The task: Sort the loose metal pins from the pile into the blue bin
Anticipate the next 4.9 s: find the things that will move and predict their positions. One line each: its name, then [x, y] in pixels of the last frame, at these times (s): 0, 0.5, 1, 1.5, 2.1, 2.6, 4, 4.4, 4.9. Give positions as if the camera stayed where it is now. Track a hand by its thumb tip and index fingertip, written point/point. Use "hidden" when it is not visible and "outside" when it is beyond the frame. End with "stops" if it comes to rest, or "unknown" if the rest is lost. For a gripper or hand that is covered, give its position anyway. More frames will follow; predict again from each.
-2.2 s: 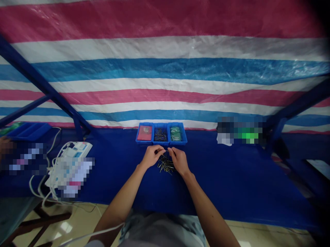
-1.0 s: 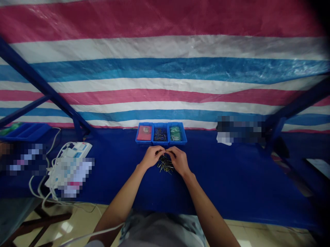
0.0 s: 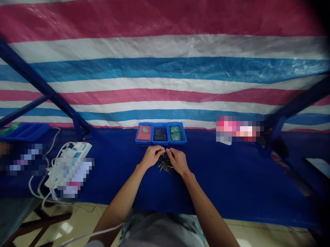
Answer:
thin metal pin: [166, 150] [165, 150] [166, 150] [166, 150] [158, 142] hidden hidden hidden hidden
left hand: [165, 150]/[166, 153] [165, 150]/[165, 154] [165, 150]/[165, 154] [166, 151]/[166, 153] [158, 143]/[158, 143] [161, 143]/[160, 138] [167, 149]/[168, 147] [167, 150]/[168, 148] [168, 151]/[167, 149]
right hand: [167, 150]/[168, 156] [167, 151]/[163, 151] [168, 150]/[167, 156] [168, 149]/[170, 158] [172, 147]/[176, 158] [170, 151]/[165, 149] [175, 147]/[171, 149] [172, 149]/[168, 151] [169, 151]/[166, 151]

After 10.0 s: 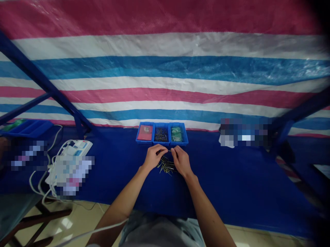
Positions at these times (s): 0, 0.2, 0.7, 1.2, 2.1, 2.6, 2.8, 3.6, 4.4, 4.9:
right hand: [172, 149]/[172, 156] [174, 148]/[175, 156] [172, 150]/[168, 149] [173, 150]/[169, 150] [172, 150]/[170, 151] [172, 149]/[173, 155] [172, 149]/[173, 157] [172, 150]/[170, 151] [173, 149]/[174, 157] [173, 149]/[172, 153]

